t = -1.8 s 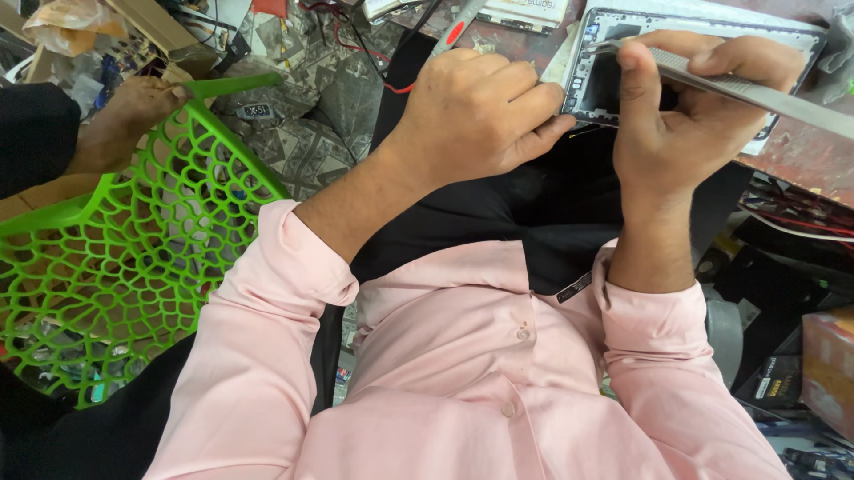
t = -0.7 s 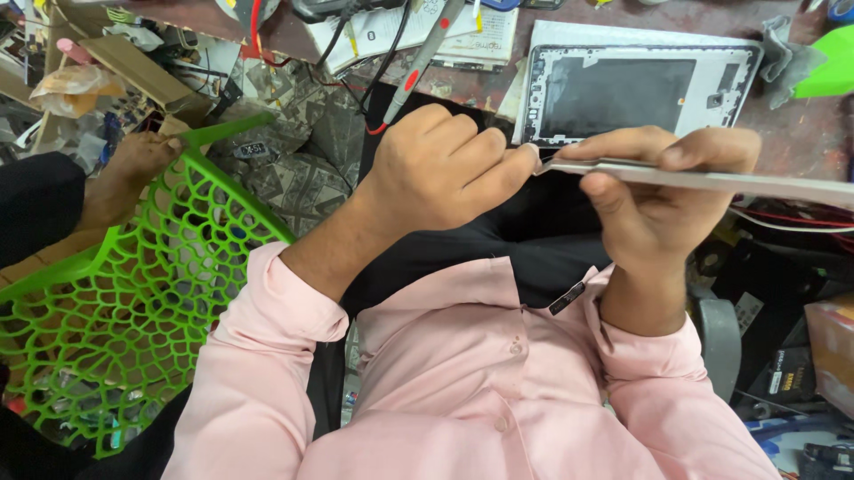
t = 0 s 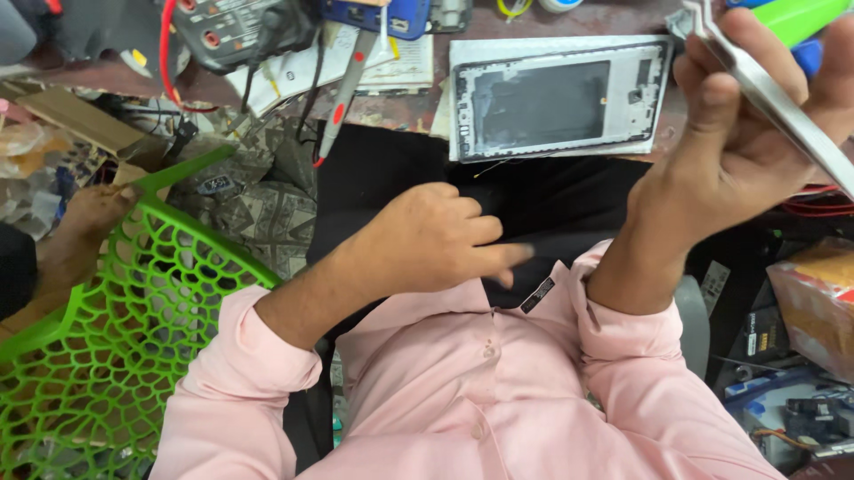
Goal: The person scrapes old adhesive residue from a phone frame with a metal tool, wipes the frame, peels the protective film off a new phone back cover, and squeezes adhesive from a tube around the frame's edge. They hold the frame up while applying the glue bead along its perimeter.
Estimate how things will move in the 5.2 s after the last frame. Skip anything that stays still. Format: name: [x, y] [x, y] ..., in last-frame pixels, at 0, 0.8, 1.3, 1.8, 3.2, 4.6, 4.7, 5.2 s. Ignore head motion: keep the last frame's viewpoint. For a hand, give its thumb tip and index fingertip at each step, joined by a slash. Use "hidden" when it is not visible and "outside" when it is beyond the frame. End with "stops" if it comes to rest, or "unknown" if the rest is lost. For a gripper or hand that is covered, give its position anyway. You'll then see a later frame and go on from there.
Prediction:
metal tweezers: [771, 100] [749, 195] [719, 209] [718, 205] [783, 215] [729, 181] [730, 181] [739, 195]
left hand: [498, 270]/[485, 254] [599, 273]/[639, 264] [614, 236]/[650, 203] [611, 229]/[641, 202] [643, 223]/[633, 125] [626, 224]/[651, 199] [641, 252]/[663, 231] [652, 182]/[733, 105]
right hand: [724, 81]/[831, 44] [725, 161]/[765, 139] [691, 163]/[721, 150] [690, 161]/[712, 148] [772, 208]/[773, 178] [718, 160]/[730, 132] [716, 162]/[729, 131] [736, 202]/[774, 131]

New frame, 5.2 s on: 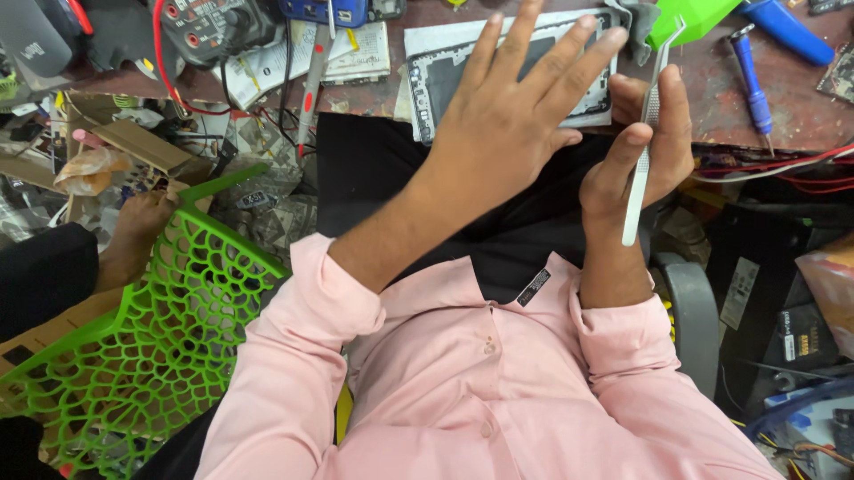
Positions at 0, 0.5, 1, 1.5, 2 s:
metal tweezers: [646, 133] [651, 137] [711, 154] outside hidden
left hand: [572, 132]/[607, 39] [566, 135]/[616, 76] [513, 221]/[486, 222] [485, 233]/[473, 225] [475, 250]/[467, 224]
right hand: [636, 137]/[674, 68] [641, 138]/[677, 71] [703, 134]/[759, 98] [814, 96]/[814, 91] [758, 54]/[766, 45]

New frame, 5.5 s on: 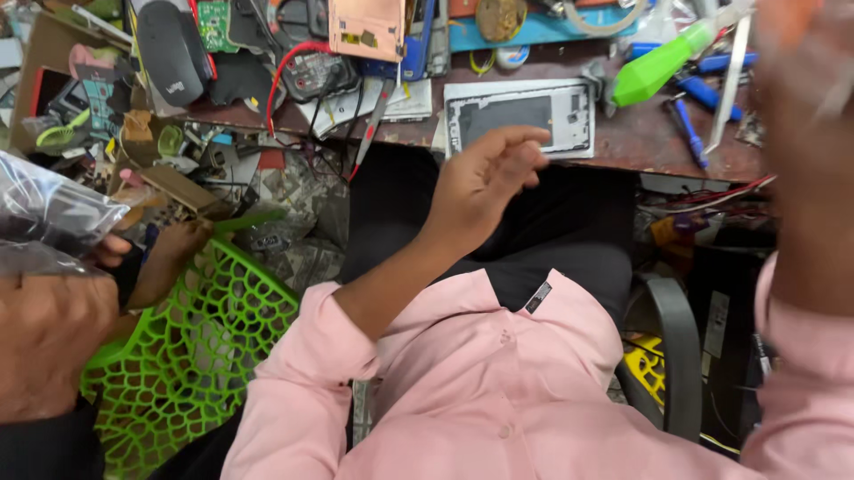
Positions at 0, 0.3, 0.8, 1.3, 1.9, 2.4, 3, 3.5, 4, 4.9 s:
phone frame: [520, 117] [520, 117] [507, 115] [495, 115] [491, 119] [492, 116] [494, 117] [496, 113] [494, 110] [501, 103]
white and orange toothbrush: hidden [533, 262] [515, 190] [500, 199] [540, 204] [537, 195] [583, 134] [577, 135] [560, 130] [472, 139]
left hand: [532, 158]/[542, 148] [537, 235]/[543, 244] [457, 162]/[437, 80] [438, 160]/[428, 78] [431, 157]/[425, 81] [432, 158]/[428, 83] [436, 160]/[430, 84] [438, 157]/[431, 82] [439, 155]/[432, 81] [443, 155]/[431, 75]

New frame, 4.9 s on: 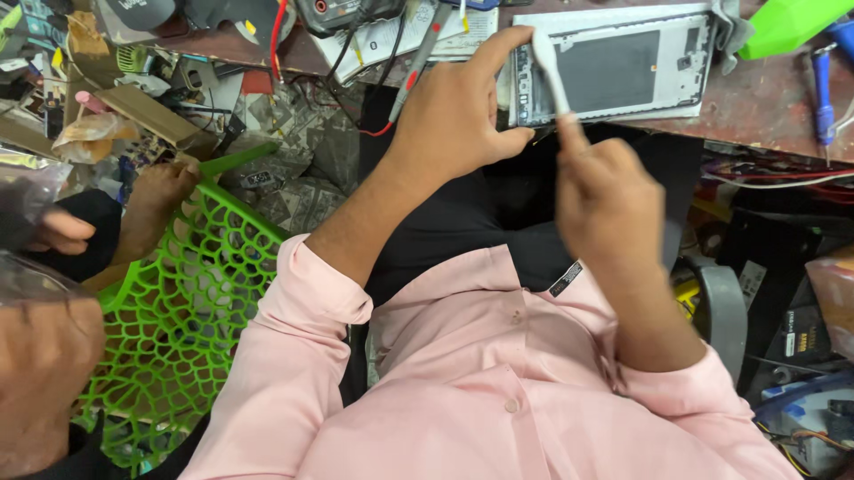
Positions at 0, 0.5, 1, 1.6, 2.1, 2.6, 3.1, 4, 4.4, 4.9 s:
white and orange toothbrush: [566, 117] [551, 132] [555, 171] [582, 184] [635, 158] [723, 177] [727, 131] [742, 92] [650, 113] [712, 145]
right hand: [594, 159]/[589, 122] [566, 183]/[557, 143] [564, 200]/[552, 160] [590, 210]/[583, 172] [619, 198]/[624, 163] [691, 204]/[706, 173] [690, 167]/[710, 127] [701, 138]/[714, 93] [678, 138]/[692, 92] [702, 187]/[716, 150]

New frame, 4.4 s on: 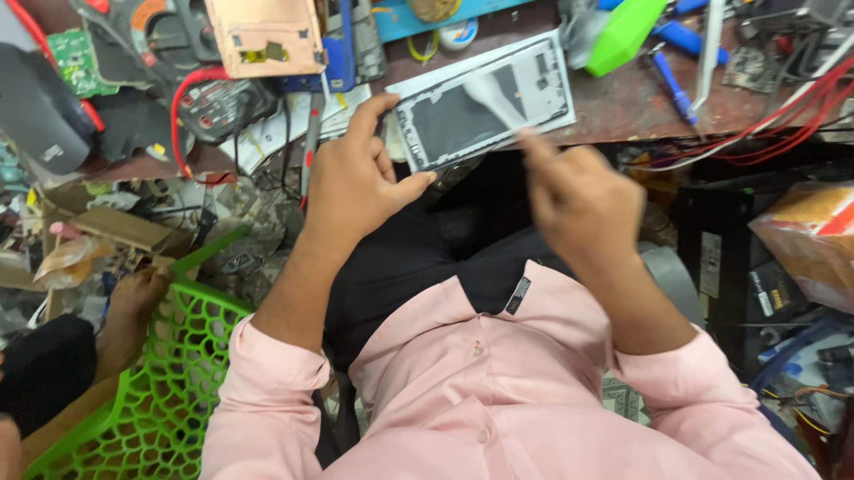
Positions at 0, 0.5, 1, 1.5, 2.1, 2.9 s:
white and orange toothbrush: [524, 133] [593, 146] [585, 148] [557, 179] [487, 134] [559, 101]
right hand: [558, 148]/[549, 109] [599, 183]/[596, 150] [593, 173]/[594, 148] [573, 195]/[569, 163] [505, 162]/[490, 131] [558, 144]/[545, 119]

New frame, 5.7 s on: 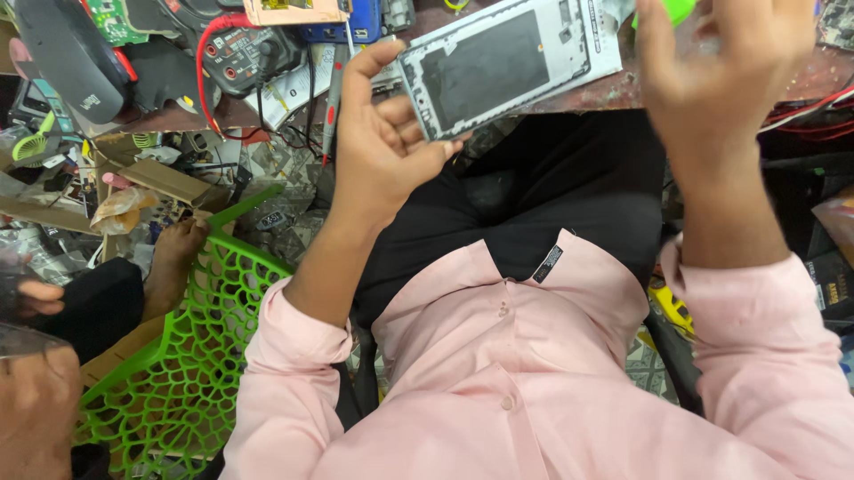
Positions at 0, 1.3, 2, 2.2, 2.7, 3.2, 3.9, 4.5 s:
phone frame: [494, 64] [549, 393] [523, 305] [519, 294] [531, 262] [525, 261] [515, 253] [522, 248]
left hand: [446, 146]/[396, 49] [312, 333]/[329, 345] [433, 368]/[364, 291] [422, 360]/[368, 259] [426, 312]/[383, 204] [405, 301]/[364, 199] [419, 302]/[373, 178] [431, 297]/[373, 181]
right hand: [645, 31]/[692, 2] [653, 447]/[758, 258] [639, 299]/[636, 206] [634, 258]/[619, 228] [704, 221]/[646, 210] [715, 249]/[655, 200] [701, 228]/[648, 175] [687, 234]/[644, 169]

